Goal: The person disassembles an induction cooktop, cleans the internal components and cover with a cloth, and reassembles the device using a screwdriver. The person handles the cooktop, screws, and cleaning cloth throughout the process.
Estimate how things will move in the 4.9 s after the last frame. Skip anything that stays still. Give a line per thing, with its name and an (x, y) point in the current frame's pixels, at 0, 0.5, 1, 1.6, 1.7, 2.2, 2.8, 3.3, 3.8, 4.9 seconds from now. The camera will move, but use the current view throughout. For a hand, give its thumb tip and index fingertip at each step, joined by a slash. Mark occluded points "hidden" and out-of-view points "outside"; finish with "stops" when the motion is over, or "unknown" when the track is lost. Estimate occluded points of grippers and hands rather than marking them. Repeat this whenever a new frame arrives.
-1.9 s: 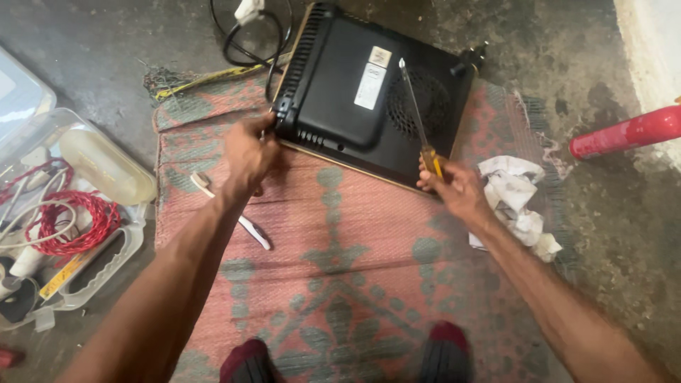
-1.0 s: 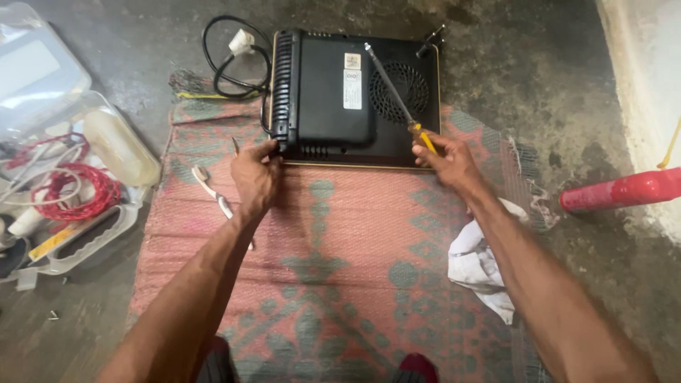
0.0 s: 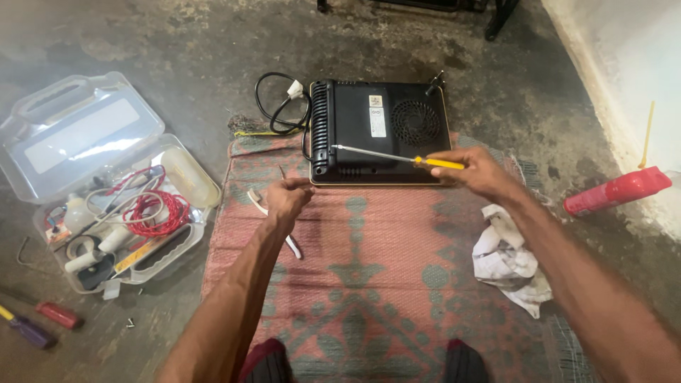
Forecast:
long screwdriver with amber-yellow handle: (402, 159) (416, 158) (405, 145) (405, 153) (405, 152) (402, 153) (397, 153) (365, 116) (362, 111) (366, 120)
small metal screw: (334, 146) (360, 175) (361, 158) (360, 156) (359, 155) (357, 155) (355, 154) hidden hidden hidden
left hand: (312, 190)/(311, 183) (359, 204)/(361, 203) (398, 160)/(421, 164) (408, 152)/(429, 155) (408, 153)/(429, 154) (403, 155)/(424, 156) (393, 153)/(417, 155) (339, 138)/(343, 127) (360, 132)/(367, 124) (366, 128)/(369, 115)
right hand: (433, 175)/(427, 160) (443, 158)/(438, 142) (432, 138)/(422, 127) (430, 152)/(418, 145) (429, 153)/(418, 145) (423, 155)/(409, 147) (412, 152)/(402, 142) (359, 121)/(363, 98) (350, 118)/(352, 91) (353, 114)/(370, 94)

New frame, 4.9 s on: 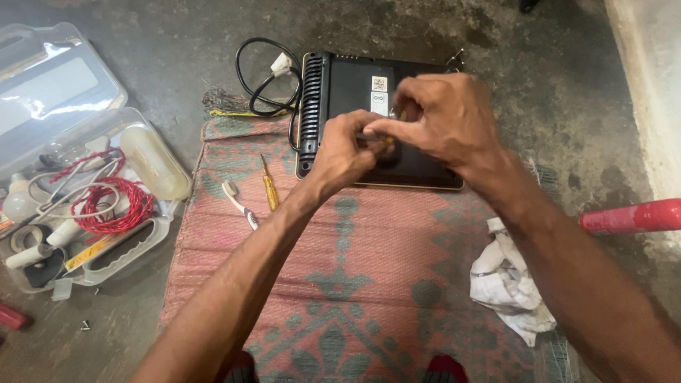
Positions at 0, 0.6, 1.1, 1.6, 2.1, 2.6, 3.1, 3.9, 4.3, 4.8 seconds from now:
long screwdriver with amber-yellow handle: (387, 136) (385, 132) (382, 132) (383, 127) (345, 126) (256, 205) (249, 233) (224, 233) (208, 213) (202, 213)
clear plastic toolbox with supplies: (85, 198) (85, 198) (85, 198) (85, 198) (85, 198) (85, 198) (85, 198) (42, 192) (32, 190) (32, 190)
left hand: (386, 145)/(390, 128) (372, 142)/(388, 129) (390, 146)/(388, 129) (382, 140)/(384, 114) (354, 127)/(363, 109) (280, 218)/(290, 201) (138, 267)/(139, 253) (111, 246)/(115, 239) (205, 211)/(219, 211) (205, 208)/(214, 211)
right hand: (372, 131)/(397, 106) (372, 124)/(393, 99) (372, 120)/(399, 107) (380, 118)/(389, 96) (398, 108)/(398, 95) (303, 213)/(296, 192) (286, 246)/(278, 230) (255, 238)/(245, 225) (240, 210)/(231, 197) (229, 202)/(213, 194)

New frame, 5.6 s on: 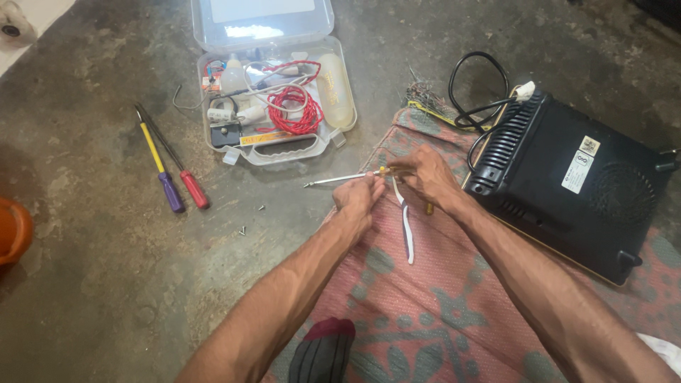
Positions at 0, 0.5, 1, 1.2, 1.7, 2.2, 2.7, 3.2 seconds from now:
long screwdriver with amber-yellow handle: (366, 174) (365, 175) (374, 176) (401, 174) (525, 200) (553, 219) (555, 210) (554, 205)
small metal screw: (306, 185) (304, 188) (311, 184) (338, 178) (481, 179) (535, 203) (546, 187) (546, 175)
left hand: (370, 174)/(373, 177) (370, 174)/(373, 177) (381, 176)/(382, 179) (406, 177)/(409, 179) (528, 202)/(526, 205) (557, 220)/(554, 223) (556, 210)/(561, 217) (553, 205)/(561, 213)
right hand: (400, 176)/(388, 161) (394, 175)/(386, 160) (406, 180)/(399, 164) (436, 183)/(431, 166) (564, 227)/(567, 204) (594, 253)/(594, 231) (591, 240)/(590, 218) (587, 230)/(583, 212)

